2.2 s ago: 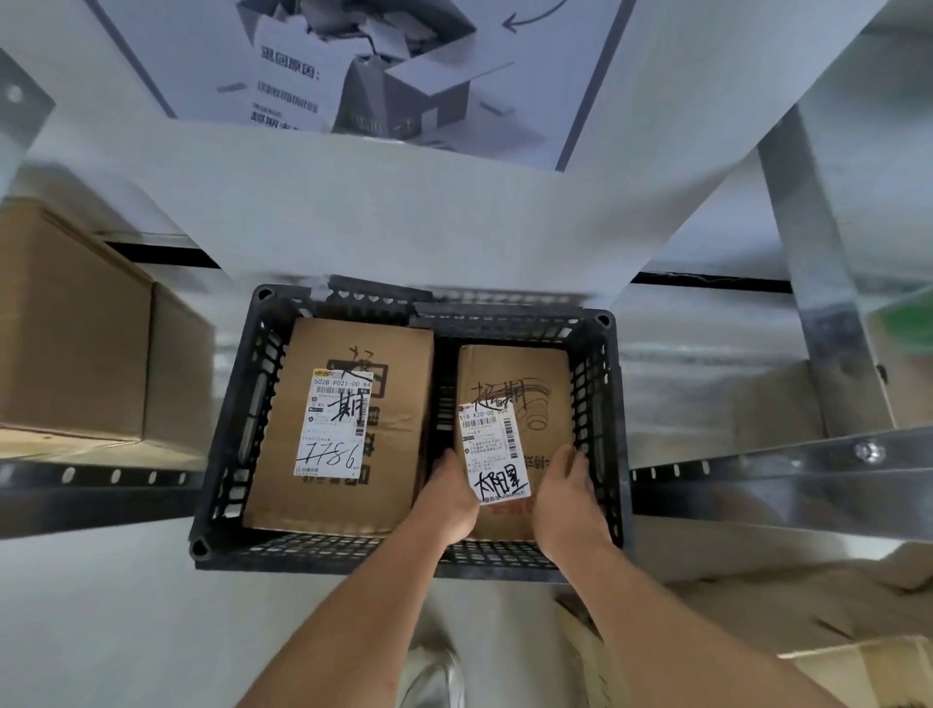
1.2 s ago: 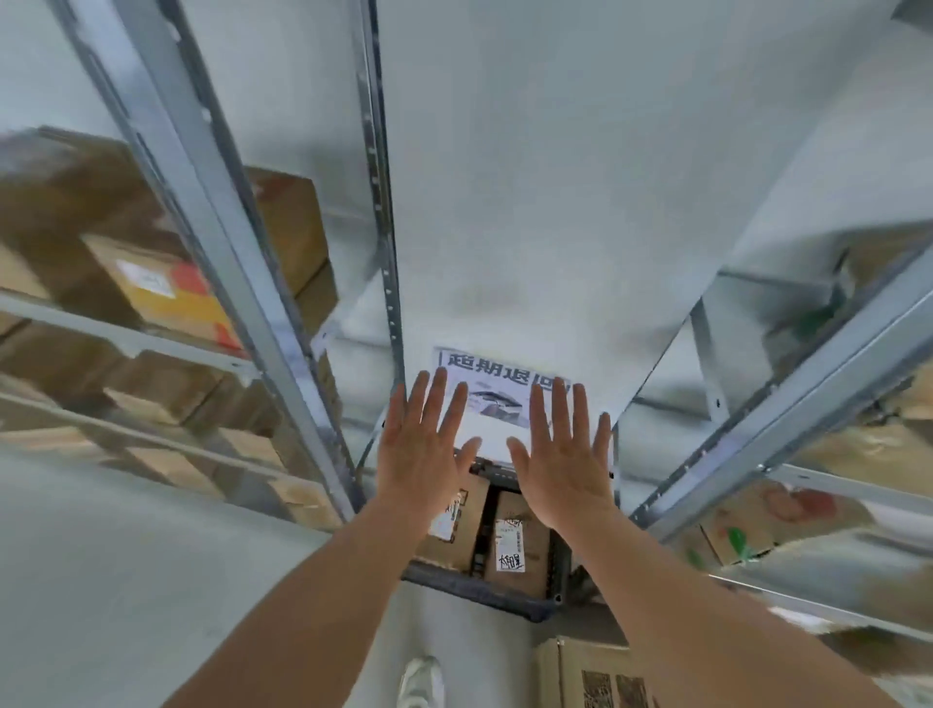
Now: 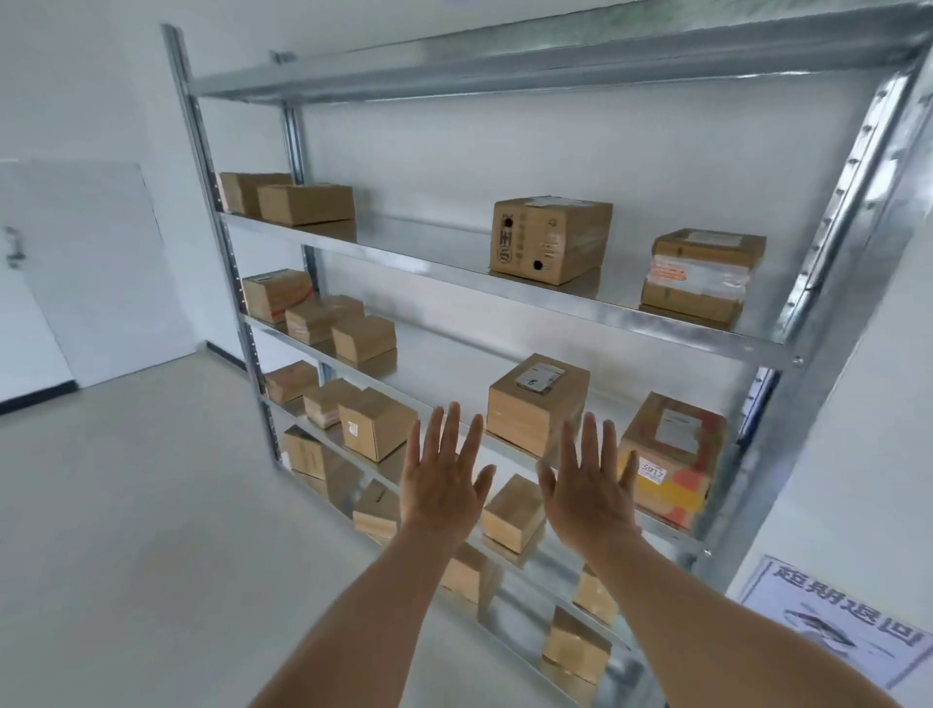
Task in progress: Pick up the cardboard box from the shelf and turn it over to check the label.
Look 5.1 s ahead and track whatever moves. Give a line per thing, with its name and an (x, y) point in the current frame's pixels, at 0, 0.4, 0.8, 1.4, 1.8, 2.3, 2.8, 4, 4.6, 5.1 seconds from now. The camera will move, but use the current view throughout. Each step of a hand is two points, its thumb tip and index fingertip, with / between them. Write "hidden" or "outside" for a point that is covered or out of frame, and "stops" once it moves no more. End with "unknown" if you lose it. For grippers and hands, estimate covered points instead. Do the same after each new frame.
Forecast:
left hand: (492, 461)/(474, 409) (400, 386)/(390, 351) (350, 341)/(341, 313) (299, 307)/(303, 289) (328, 302)/(338, 289) (345, 316)/(350, 303) (344, 332)/(355, 332) (344, 324)/(352, 328) (337, 319)/(345, 325) (336, 328)/(345, 327)
right hand: (543, 459)/(571, 415) (446, 383)/(469, 354) (386, 341)/(406, 317) (323, 322)/(345, 307) (342, 308)/(362, 294) (351, 320)/(370, 309) (359, 328)/(367, 341) (352, 330)/(359, 334) (359, 332)/(356, 332) (350, 325)/(369, 340)

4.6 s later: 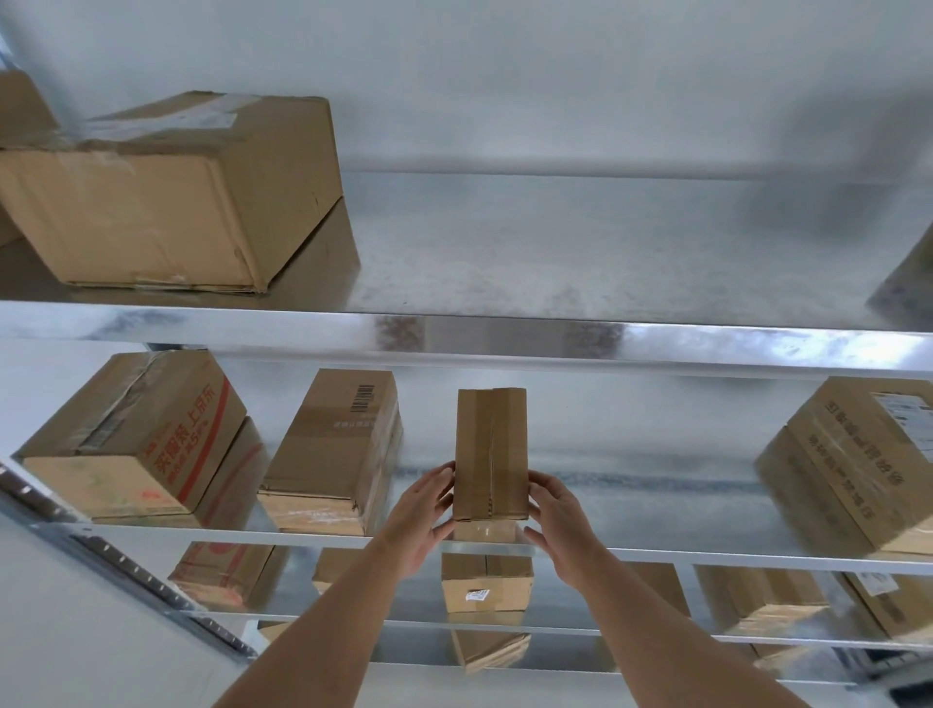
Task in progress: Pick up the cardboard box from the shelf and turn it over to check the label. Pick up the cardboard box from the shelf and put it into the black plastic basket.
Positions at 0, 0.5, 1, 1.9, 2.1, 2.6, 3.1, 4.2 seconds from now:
small cardboard box with numbered white label: (491, 455) (489, 453) (508, 455) (500, 464) (501, 462) (499, 460) (498, 458) (526, 449)
left hand: (453, 467)/(465, 468) (479, 497)/(469, 472) (468, 475)/(477, 461) (472, 491)/(477, 472) (472, 492)/(478, 471) (472, 485)/(475, 470) (467, 476)/(480, 464) (493, 446)/(478, 431)
right hand: (530, 477)/(513, 475) (517, 477)/(537, 474) (520, 500)/(538, 491) (530, 501)/(535, 496) (532, 502)/(535, 497) (531, 495)/(535, 492) (532, 478)/(524, 468) (568, 446)/(580, 441)

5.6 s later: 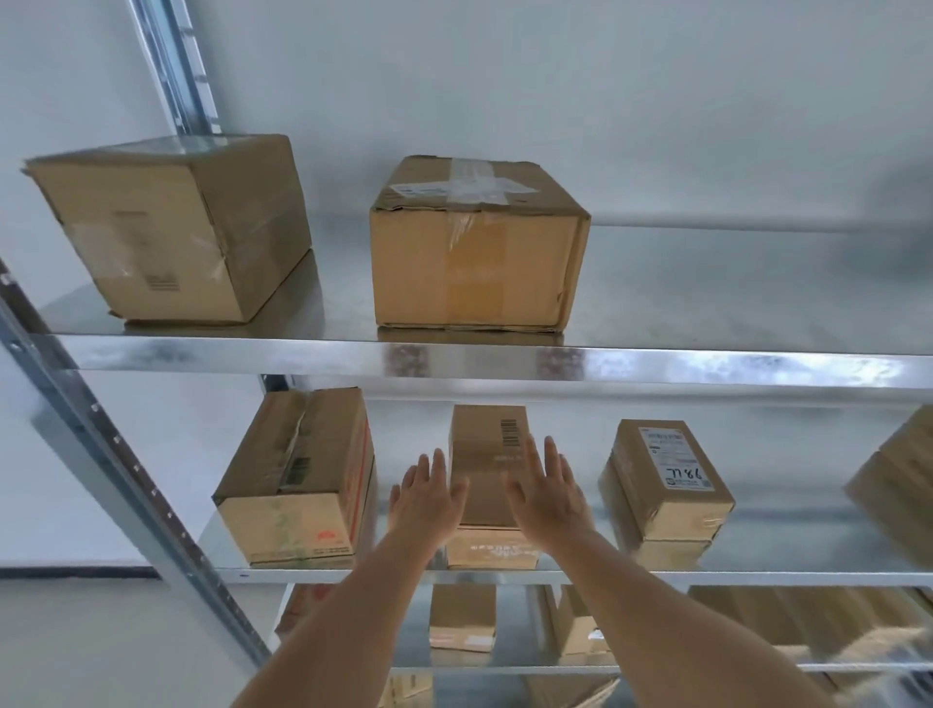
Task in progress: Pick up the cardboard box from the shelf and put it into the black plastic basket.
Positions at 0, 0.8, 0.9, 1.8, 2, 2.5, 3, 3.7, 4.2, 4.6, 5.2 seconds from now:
left hand: (464, 475)/(437, 449) (455, 531)/(453, 512) (456, 536)/(453, 513) (456, 543)/(449, 518) (458, 540)/(450, 518) (451, 528)/(461, 504) (483, 514)/(472, 466) (474, 521)/(470, 495) (473, 521)/(469, 494) (475, 518)/(470, 492) (451, 517)/(454, 479)
right hand: (508, 472)/(530, 434) (519, 531)/(529, 509) (517, 536)/(528, 508) (519, 543)/(529, 511) (516, 541)/(527, 512) (536, 497)/(539, 513) (511, 521)/(534, 505) (505, 510)/(513, 486) (503, 508)/(513, 487) (501, 504)/(511, 488) (501, 520)/(525, 505)

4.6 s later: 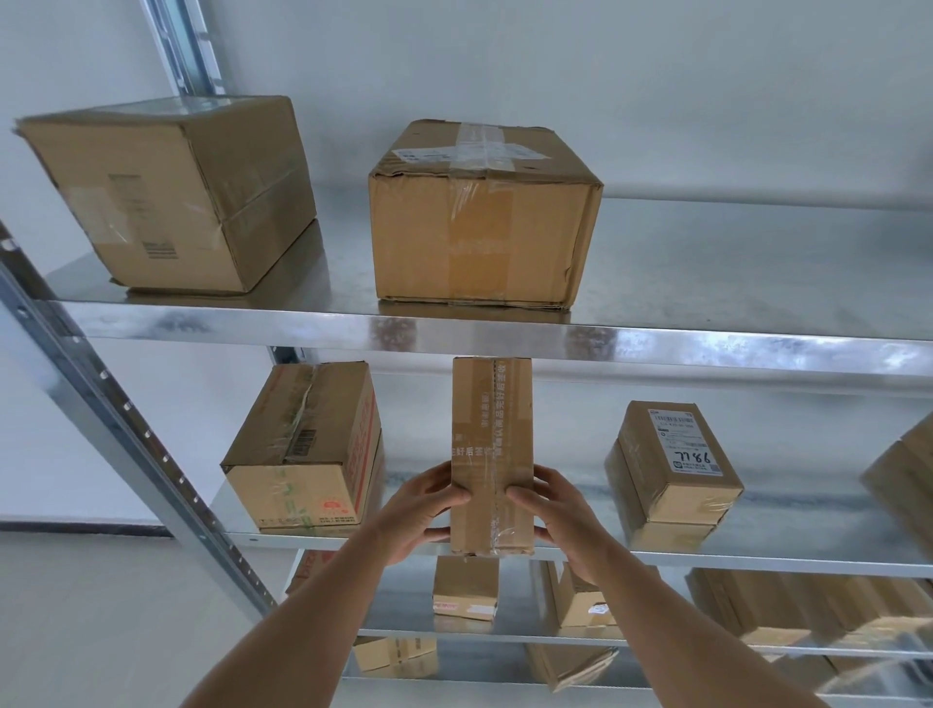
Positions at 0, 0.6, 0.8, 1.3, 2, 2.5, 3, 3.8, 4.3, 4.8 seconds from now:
long cardboard box with barcode and handwritten label: (493, 455) (501, 460) (500, 459) (494, 456) (494, 449) (489, 448) (488, 455) (490, 453) (489, 467) (557, 640)
left hand: (477, 495)/(473, 469) (454, 492)/(458, 456) (450, 481)/(452, 448) (466, 489)/(470, 462) (460, 482)/(470, 458) (454, 467)/(471, 464) (453, 470)/(472, 472) (454, 468)/(472, 461) (453, 472)/(476, 480) (503, 668)/(535, 676)
right hand: (504, 482)/(515, 466) (504, 497)/(529, 483) (516, 494)/(536, 473) (521, 492)/(534, 474) (522, 480)/(535, 467) (522, 470)/(515, 471) (522, 468)/(515, 474) (524, 469)/(516, 459) (523, 482)/(512, 475) (611, 656)/(587, 633)

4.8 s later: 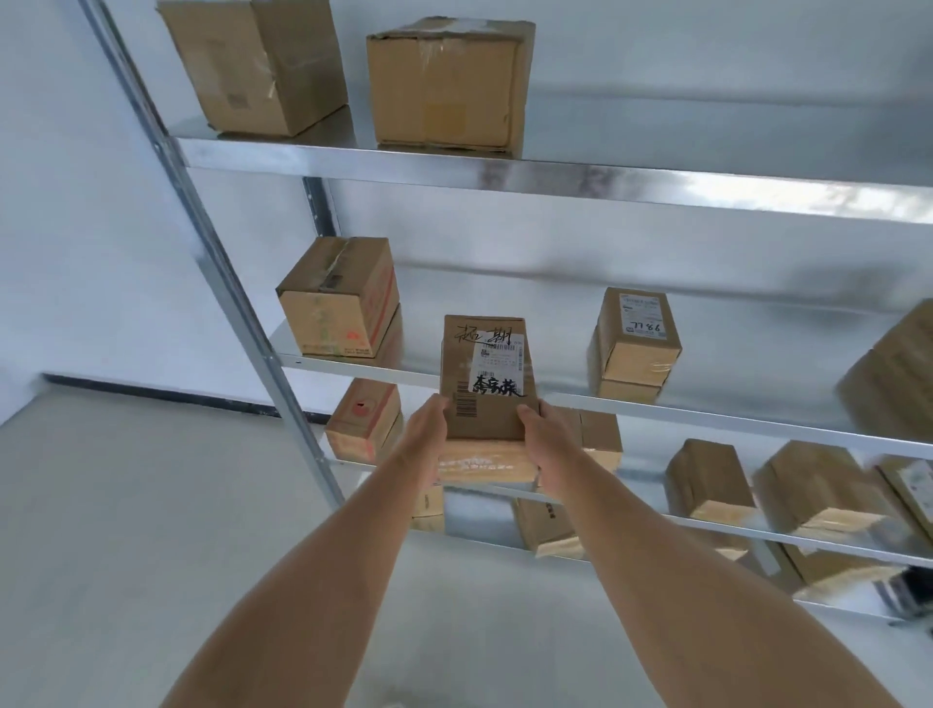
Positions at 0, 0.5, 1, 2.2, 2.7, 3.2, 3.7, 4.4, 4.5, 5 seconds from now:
long cardboard box with barcode and handwritten label: (487, 397) (494, 504) (728, 627) outside outside outside outside outside outside outside
left hand: (447, 408)/(466, 411) (443, 507)/(470, 515) (653, 611)/(681, 627) outside outside outside outside outside outside outside
right hand: (523, 409)/(514, 404) (539, 519)/(525, 504) (777, 659)/(749, 624) outside outside outside outside outside outside outside

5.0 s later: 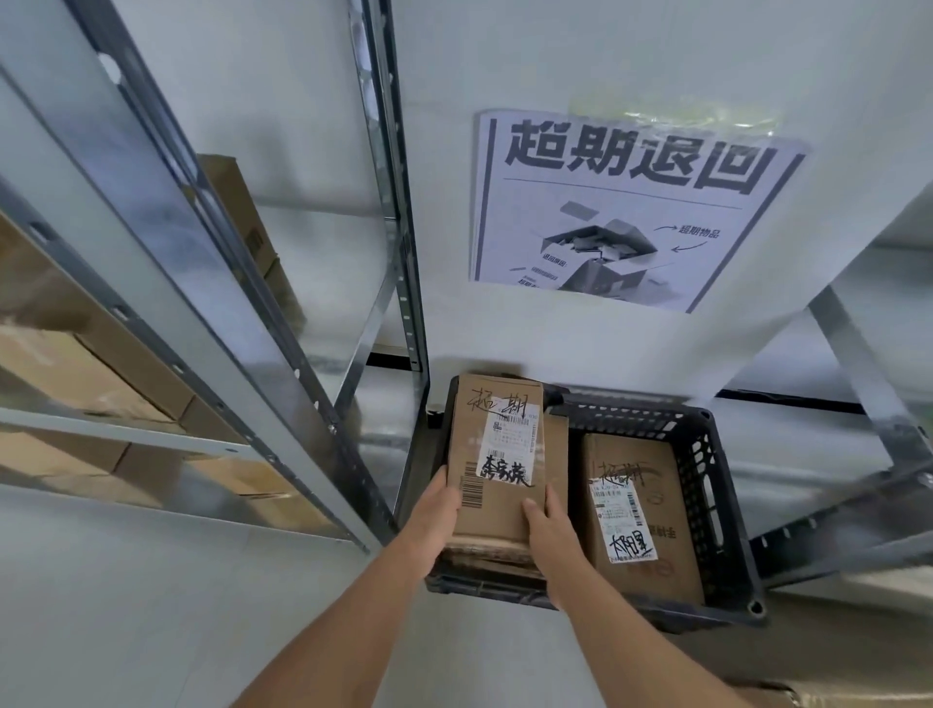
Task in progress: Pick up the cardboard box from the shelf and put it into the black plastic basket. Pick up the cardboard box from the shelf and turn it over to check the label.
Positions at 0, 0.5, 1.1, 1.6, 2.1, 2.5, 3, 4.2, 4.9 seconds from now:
left hand: (456, 492)/(475, 477) (461, 465)/(448, 445) outside unknown
right hand: (528, 498)/(535, 476) (521, 490)/(549, 467) outside unknown

